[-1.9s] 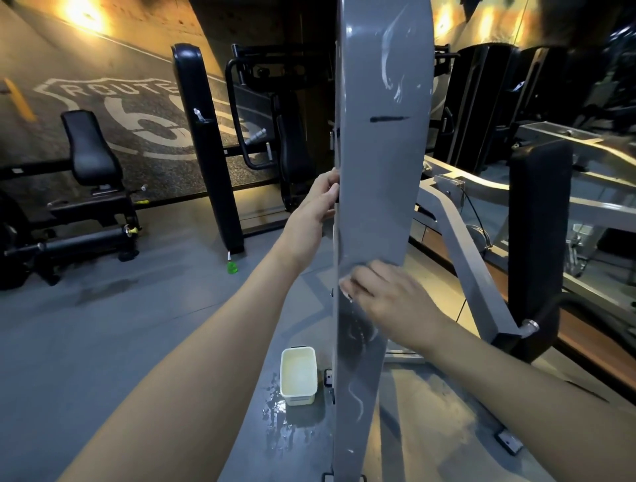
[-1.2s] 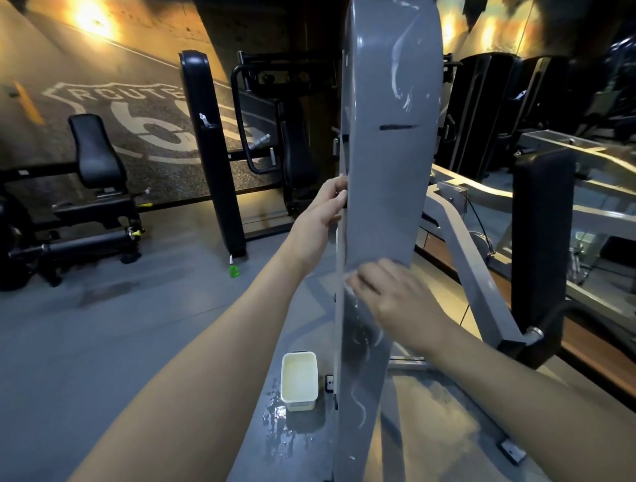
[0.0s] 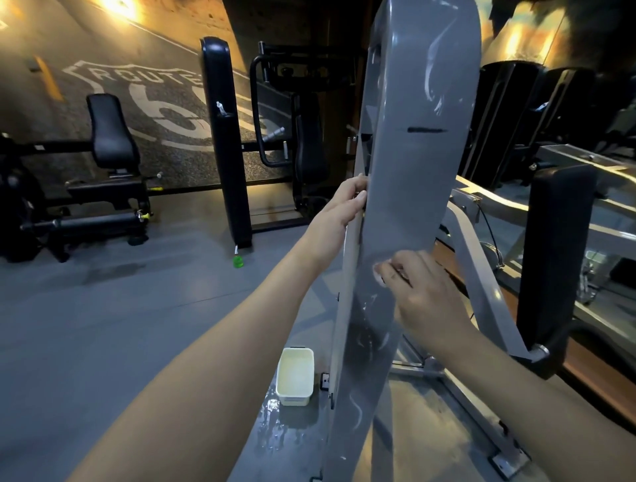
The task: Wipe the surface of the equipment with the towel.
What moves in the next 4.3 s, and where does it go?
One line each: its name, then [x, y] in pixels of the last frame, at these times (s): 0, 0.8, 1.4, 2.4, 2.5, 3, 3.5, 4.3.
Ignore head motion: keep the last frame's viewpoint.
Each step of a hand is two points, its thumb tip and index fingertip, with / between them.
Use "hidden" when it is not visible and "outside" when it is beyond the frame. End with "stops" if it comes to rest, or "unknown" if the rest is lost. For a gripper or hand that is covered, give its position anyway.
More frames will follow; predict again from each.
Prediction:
small white towel: [379, 275] [362, 247] [352, 313] [372, 296] [367, 329] [387, 315] [398, 307] [394, 347]
left hand: [361, 192]/[375, 183] [319, 267]/[328, 251] [327, 312]/[350, 295] [334, 311]/[352, 297] [337, 310]/[354, 297] [351, 308]/[354, 301] [352, 316]/[358, 303] [355, 326]/[362, 302]
right hand: [407, 277]/[387, 267] [400, 250]/[375, 234] [370, 308]/[361, 301] [391, 308]/[379, 295] [379, 333]/[372, 327] [407, 320]/[392, 313] [411, 311]/[405, 303] [405, 350]/[396, 351]

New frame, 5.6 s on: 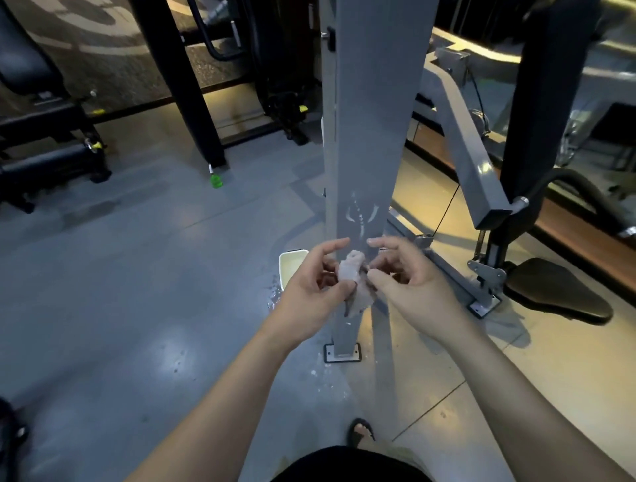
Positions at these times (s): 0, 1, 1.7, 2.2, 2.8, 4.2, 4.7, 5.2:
small white towel: [353, 278] [315, 352] [363, 291] [378, 268] [379, 209] hidden [309, 183] [334, 183]
left hand: [353, 283]/[351, 243] [294, 338]/[304, 329] [316, 283]/[325, 271] [366, 270]/[377, 265] [327, 220]/[333, 207] [321, 199]/[330, 198] [315, 184]/[298, 192] [337, 172]/[333, 162]
right hand: [370, 270]/[368, 245] [330, 338]/[325, 323] [382, 280]/[380, 285] [387, 266]/[379, 260] [377, 216]/[380, 208] unknown

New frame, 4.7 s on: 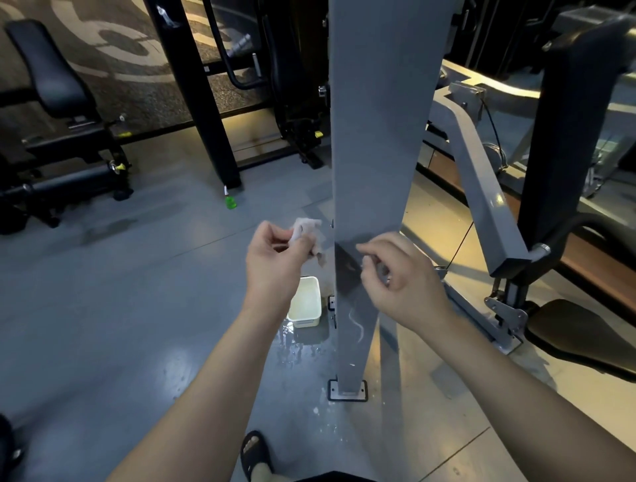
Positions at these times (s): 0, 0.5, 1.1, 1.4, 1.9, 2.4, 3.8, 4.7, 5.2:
small white towel: [305, 235] [332, 234] [337, 242] [342, 268] [343, 272] [343, 260] [385, 307] [376, 256] [369, 280]
left hand: [312, 236]/[292, 244] [335, 225]/[331, 212] [338, 249]/[332, 252] [344, 269]/[334, 274] [346, 269]/[337, 275] [340, 263]/[329, 268] [372, 309]/[376, 287] [336, 263]/[343, 241] [326, 267]/[340, 242]
right hand: [369, 259]/[361, 249] [398, 261]/[399, 266] [394, 252]/[410, 282] [393, 252]/[408, 279] [393, 251]/[409, 279] [391, 254]/[402, 278] [392, 303]/[388, 297] [383, 262]/[386, 254] [371, 288]/[367, 281]

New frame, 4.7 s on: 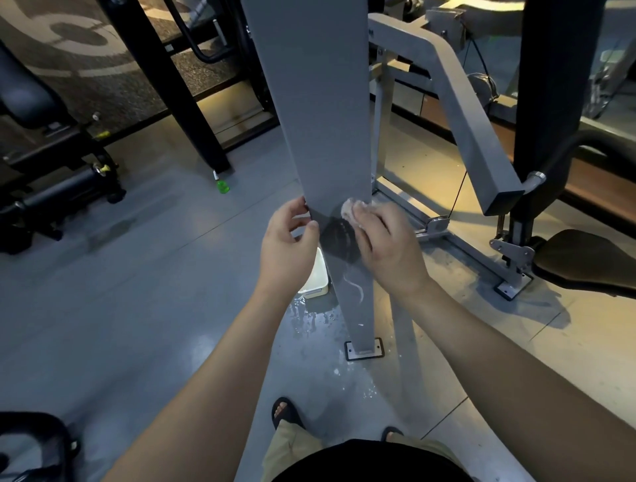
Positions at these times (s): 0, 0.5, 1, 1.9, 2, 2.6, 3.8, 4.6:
small white towel: [351, 211] [349, 237] [331, 217] [330, 223] [333, 235] [337, 255] [336, 271] [330, 272]
left hand: [309, 224]/[312, 201] [299, 230]/[310, 202] [302, 207]/[302, 210] [304, 204]/[293, 207] [305, 204]/[295, 208] [308, 209]/[306, 221] [315, 229]/[308, 232] [331, 250]/[317, 255]
right hand: [357, 216]/[361, 207] [352, 245]/[348, 239] [336, 222]/[334, 212] [330, 224]/[334, 231] [336, 230]/[336, 240] [341, 253]/[333, 262] [351, 268]/[341, 272] [335, 272]/[328, 273]

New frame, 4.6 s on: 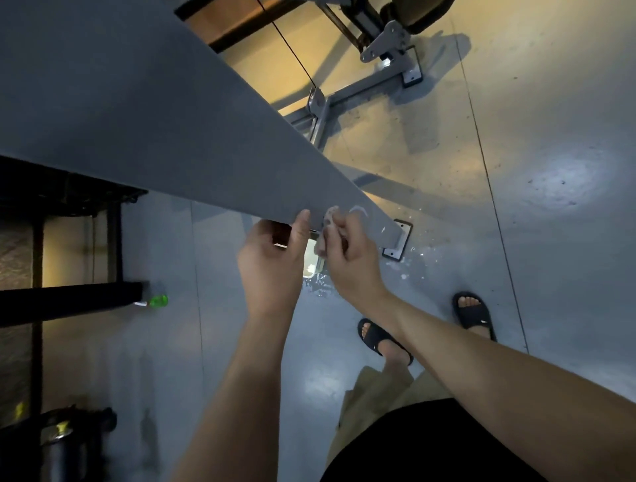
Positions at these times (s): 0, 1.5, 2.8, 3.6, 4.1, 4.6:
small white towel: [327, 229] [355, 216] [329, 209] [287, 172] [231, 150] [109, 65]
left hand: [301, 211]/[298, 233] [322, 211]/[318, 244] [300, 218]/[299, 243] [253, 235]/[261, 233] [257, 241]/[261, 237] [258, 236]/[252, 249]
right hand: [330, 222]/[328, 231] [361, 206]/[357, 215] [334, 205]/[336, 211] [284, 175]/[285, 156] [232, 153]/[232, 126] [115, 70]/[107, 24]

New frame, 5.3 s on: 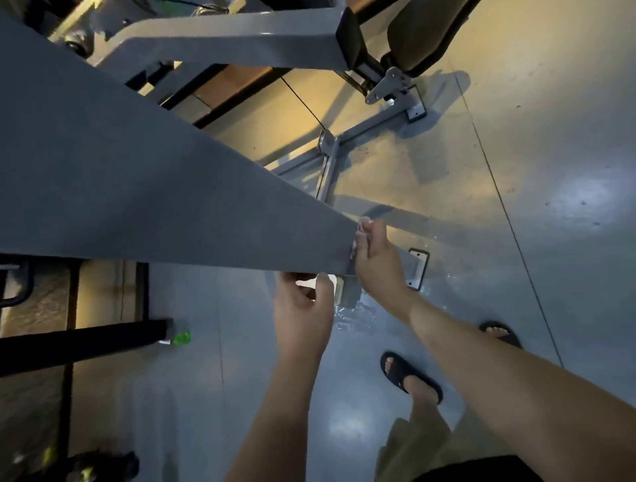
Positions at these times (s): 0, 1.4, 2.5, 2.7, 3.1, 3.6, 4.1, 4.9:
small white towel: [358, 238] [372, 260] [394, 267] [388, 272] [397, 268] [396, 265] [405, 277] [431, 299]
left hand: [320, 276]/[315, 269] [347, 259]/[323, 256] [375, 263]/[378, 278] [376, 266]/[381, 284] [380, 267]/[382, 286] [380, 269]/[380, 291] [381, 268]/[381, 290] [423, 297]/[426, 291]
right hand: [361, 233]/[361, 231] [374, 258]/[374, 259] [396, 266]/[397, 263] [391, 275]/[391, 270] [398, 271]/[400, 267] [396, 268]/[396, 266] [406, 281]/[406, 269] [433, 295]/[424, 297]

